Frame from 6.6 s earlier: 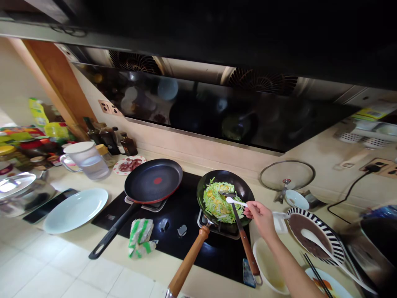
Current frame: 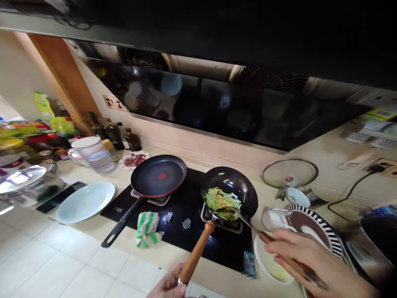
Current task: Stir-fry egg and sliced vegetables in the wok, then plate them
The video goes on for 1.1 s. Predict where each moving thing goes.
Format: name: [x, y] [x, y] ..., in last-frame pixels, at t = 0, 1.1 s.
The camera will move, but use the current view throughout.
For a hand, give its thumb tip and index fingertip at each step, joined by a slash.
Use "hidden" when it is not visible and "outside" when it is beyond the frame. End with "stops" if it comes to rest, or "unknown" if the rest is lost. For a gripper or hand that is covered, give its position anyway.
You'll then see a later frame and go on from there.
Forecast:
right hand: [278, 253]/[266, 246] [276, 273]/[259, 261]

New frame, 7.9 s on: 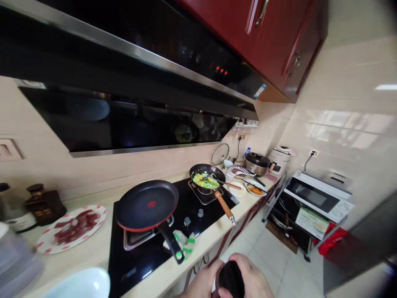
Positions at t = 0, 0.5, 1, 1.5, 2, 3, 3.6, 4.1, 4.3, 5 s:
clear jar of chili flakes: hidden [211, 201] [207, 186] [205, 175] [204, 177] [204, 177] [205, 177] [207, 178] [207, 181] [210, 177]
black jar lid: [232, 280] [220, 186] [228, 159] [235, 167] stops
right hand: [225, 288]/[226, 260] [220, 197]/[213, 188] [227, 166]/[222, 161] [234, 174]/[229, 170] [236, 176]/[231, 172] [237, 177]/[231, 173] [237, 177]/[231, 173] [235, 174]/[228, 170] stops

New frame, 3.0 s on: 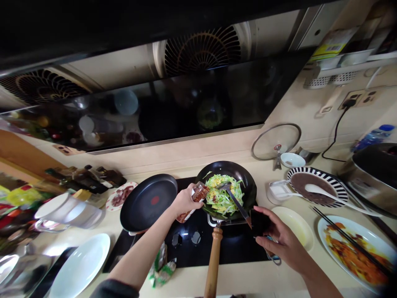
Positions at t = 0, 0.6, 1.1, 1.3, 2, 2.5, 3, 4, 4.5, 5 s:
clear jar of chili flakes: [192, 201] [193, 201] [193, 207] [192, 210] [194, 209] outside outside outside outside hidden
black jar lid: [261, 223] [260, 224] [250, 218] [254, 221] [252, 220] [120, 286] outside outside outside hidden
left hand: [202, 203]/[199, 188] [202, 202]/[197, 189] [204, 202]/[199, 191] [204, 206]/[199, 195] [205, 208]/[200, 193] outside/[160, 280] outside outside outside outside
right hand: [258, 234]/[256, 209] [258, 235]/[255, 210] [248, 229]/[245, 204] [252, 232]/[249, 206] [251, 229]/[247, 204] [150, 289]/[129, 259] outside outside outside outside

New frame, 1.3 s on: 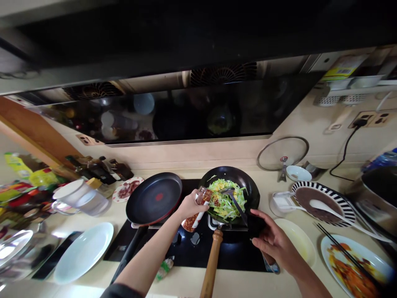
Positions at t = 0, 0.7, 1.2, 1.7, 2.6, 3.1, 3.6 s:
clear jar of chili flakes: [196, 209] [198, 207] outside outside outside outside hidden
black jar lid: [256, 224] [254, 223] [134, 261] outside outside outside hidden
left hand: [207, 206]/[203, 196] [208, 208]/[204, 193] outside/[163, 267] outside outside outside outside
right hand: [253, 235]/[251, 211] [253, 232]/[250, 209] [157, 272]/[140, 242] outside outside outside outside

